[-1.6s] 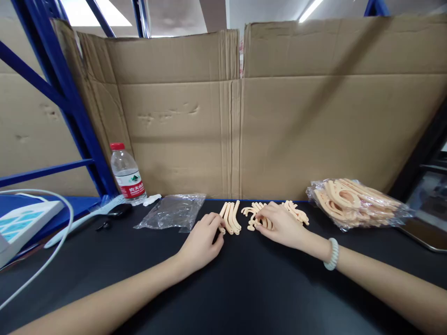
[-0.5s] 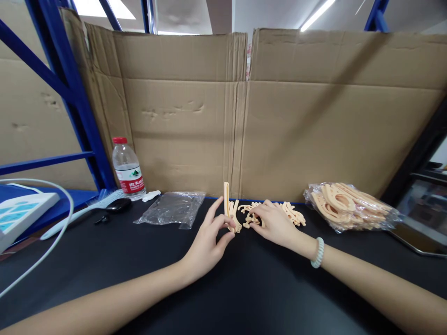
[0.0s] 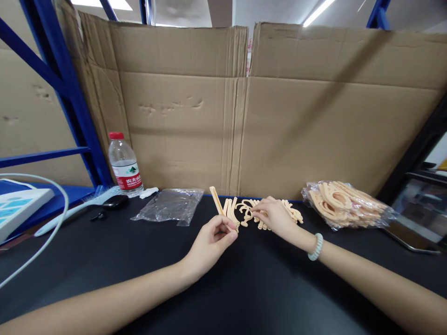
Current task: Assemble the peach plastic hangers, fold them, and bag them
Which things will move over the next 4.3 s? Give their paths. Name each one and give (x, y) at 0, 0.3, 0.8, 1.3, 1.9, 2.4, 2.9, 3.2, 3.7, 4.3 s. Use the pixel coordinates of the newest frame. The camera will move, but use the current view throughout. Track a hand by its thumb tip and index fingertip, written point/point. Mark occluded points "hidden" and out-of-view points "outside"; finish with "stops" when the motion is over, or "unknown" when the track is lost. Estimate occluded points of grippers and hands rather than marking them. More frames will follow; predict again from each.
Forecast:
peach plastic hanger arm: (219, 208) (224, 220) (235, 225) (226, 226) (232, 237) (229, 239) (231, 233) (232, 228) (234, 224) (234, 217)
peach plastic hanger hook: (249, 206) (251, 198) (267, 217) (267, 222) (266, 224) (266, 222) (265, 222) (266, 222) (266, 221) (254, 217)
left hand: (239, 233)/(234, 232) (242, 233)/(227, 231) (258, 240)/(243, 228) (255, 236)/(245, 234) (256, 240)/(250, 239) (255, 243)/(249, 240) (259, 247)/(248, 241) (259, 245)/(250, 243) (259, 242)/(249, 236) (259, 236)/(253, 239)
right hand: (253, 213)/(251, 215) (260, 214)/(258, 215) (262, 225)/(261, 212) (259, 231)/(261, 231) (259, 236)/(259, 237) (258, 235)/(259, 239) (256, 236)/(259, 241) (255, 237)/(259, 240) (255, 233)/(257, 240) (265, 218)/(264, 221)

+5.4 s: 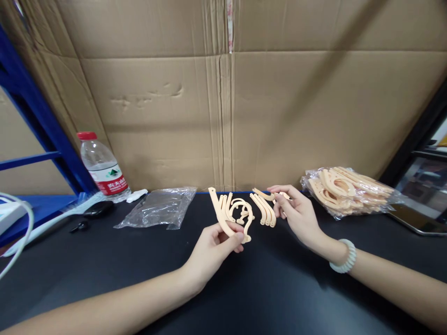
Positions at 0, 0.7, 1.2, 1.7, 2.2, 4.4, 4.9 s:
peach plastic hanger arm: (221, 217) (221, 223) (224, 226) (226, 226) (223, 221) (228, 261) (228, 261)
peach plastic hanger hook: (248, 211) (249, 217) (250, 224) (252, 224) (251, 215) (256, 231) (256, 231)
peach plastic hanger arm: (267, 195) (270, 208) (271, 218) (268, 223) (269, 217) (284, 260) (284, 260)
left hand: (249, 233)/(246, 235) (251, 244)/(245, 241) (255, 252)/(249, 251) (256, 253)/(250, 251) (256, 242)/(248, 240) unknown
right hand: (275, 194)/(270, 193) (265, 230)/(264, 208) (255, 246)/(253, 239) (253, 254)/(252, 248) (253, 245)/(254, 238) (296, 260)/(299, 259) (298, 259)/(300, 258)

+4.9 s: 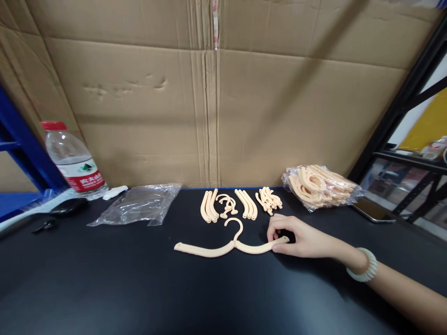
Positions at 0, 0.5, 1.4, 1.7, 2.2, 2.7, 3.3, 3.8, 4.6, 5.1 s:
peach plastic hanger arm: (205, 252) (205, 252) (206, 254) (207, 253) (214, 248) (215, 253) stops
peach plastic hanger arm: (261, 249) (261, 249) (261, 252) (262, 248) (266, 240) (284, 240) stops
peach plastic hanger arm: (203, 208) (203, 208) (203, 208) (203, 208) (203, 208) (203, 208) (197, 205) (195, 204) (199, 242) (204, 260)
peach plastic hanger hook: (231, 204) (231, 204) (231, 204) (231, 204) (231, 204) (231, 204) (233, 202) (235, 181) (259, 229) (248, 235)
right hand: (272, 248)/(274, 247) (276, 249)/(275, 247) (276, 249)/(281, 248) (276, 244)/(281, 245) (279, 239)/(283, 239) (265, 217)/(267, 222) (231, 208)/(240, 212) (241, 190)/(244, 192) (244, 250)/(245, 246) (241, 261)/(240, 260)

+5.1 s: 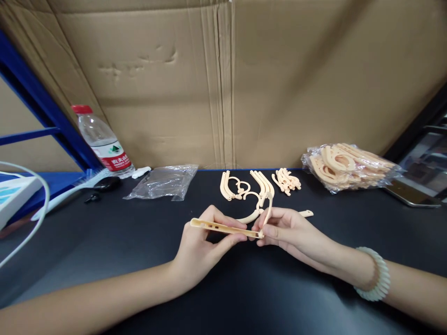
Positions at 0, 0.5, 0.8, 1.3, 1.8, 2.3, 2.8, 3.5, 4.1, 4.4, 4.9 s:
peach plastic hanger arm: (224, 229) (228, 234) (227, 233) (225, 217) (220, 212) (210, 217) (207, 215) (209, 218) (211, 219) (210, 223) (210, 213)
peach plastic hanger hook: (269, 207) (270, 210) (271, 210) (272, 206) (257, 204) (251, 203) (245, 204) (243, 213) (242, 220) (241, 226) (247, 198)
peach plastic hanger arm: (269, 183) (269, 183) (269, 183) (269, 183) (269, 185) (272, 180) (249, 179) (263, 195) (269, 204) (268, 209) (278, 207)
left hand: (243, 236)/(233, 231) (244, 240)/(238, 236) (247, 238)/(244, 237) (252, 233)/(241, 224) (252, 233)/(247, 231) (251, 230)/(245, 230) (249, 227)/(242, 225) (250, 231)/(245, 227) (252, 238)/(250, 235) (251, 238)/(247, 236) (248, 225)/(240, 227)
right hand: (261, 231)/(259, 230) (257, 233)/(261, 233) (257, 232)/(262, 233) (255, 232)/(255, 229) (263, 194)/(256, 191) (275, 179)/(267, 180) (275, 192)/(266, 194) (257, 219)/(255, 213) (253, 230)/(249, 224) (251, 235)/(249, 227) (257, 228)/(262, 221)

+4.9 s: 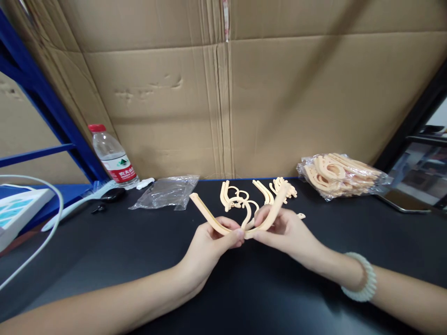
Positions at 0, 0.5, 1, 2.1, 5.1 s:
peach plastic hanger arm: (212, 220) (228, 219) (233, 234) (234, 229) (234, 229)
peach plastic hanger hook: (245, 206) (255, 199) (255, 204) stops
peach plastic hanger arm: (273, 213) (281, 224) (283, 233) (285, 231) (285, 231)
left hand: (246, 230)/(240, 233) (230, 219)/(226, 215) (228, 237)/(226, 236) (226, 234)/(234, 230) (220, 210)/(226, 208)
right hand: (254, 233)/(259, 226) (296, 221)/(293, 219) (294, 233)/(296, 235) unknown

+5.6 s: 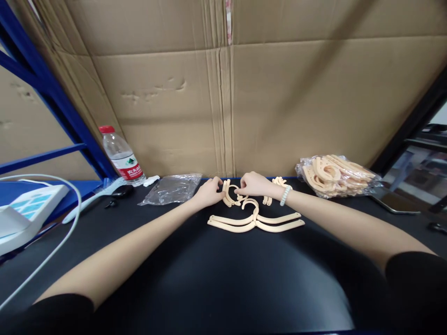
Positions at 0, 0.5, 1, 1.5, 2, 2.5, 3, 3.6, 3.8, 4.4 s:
peach plastic hanger arm: (224, 194) (221, 192) (214, 187) (227, 217) (229, 223) (231, 230) (230, 230) (221, 234) (219, 230) (215, 222)
peach plastic hanger hook: (235, 190) (240, 177) (278, 176) (268, 201) (259, 208) (259, 211) (259, 213) (256, 209) (254, 212) (248, 205)
peach plastic hanger arm: (270, 200) (270, 200) (270, 200) (270, 200) (270, 200) (270, 200) (270, 200) (270, 200) (270, 200) (263, 188)
left hand: (226, 190)/(224, 186) (224, 187)/(222, 182) (218, 188)/(217, 180) (235, 217)/(230, 216) (236, 227)/(233, 220) (240, 234)/(244, 231) (239, 233)/(239, 229) (249, 234)/(242, 231) (251, 235)/(248, 236) (246, 229)/(244, 228)
right hand: (237, 192)/(245, 193) (240, 177)/(250, 181) (269, 194)/(273, 197) (259, 218)/(258, 222) (255, 227)/(253, 229) (255, 229)/(255, 234) (252, 230)/(256, 235) (249, 230)/(252, 232) (249, 227)/(251, 231) (264, 197)/(259, 200)

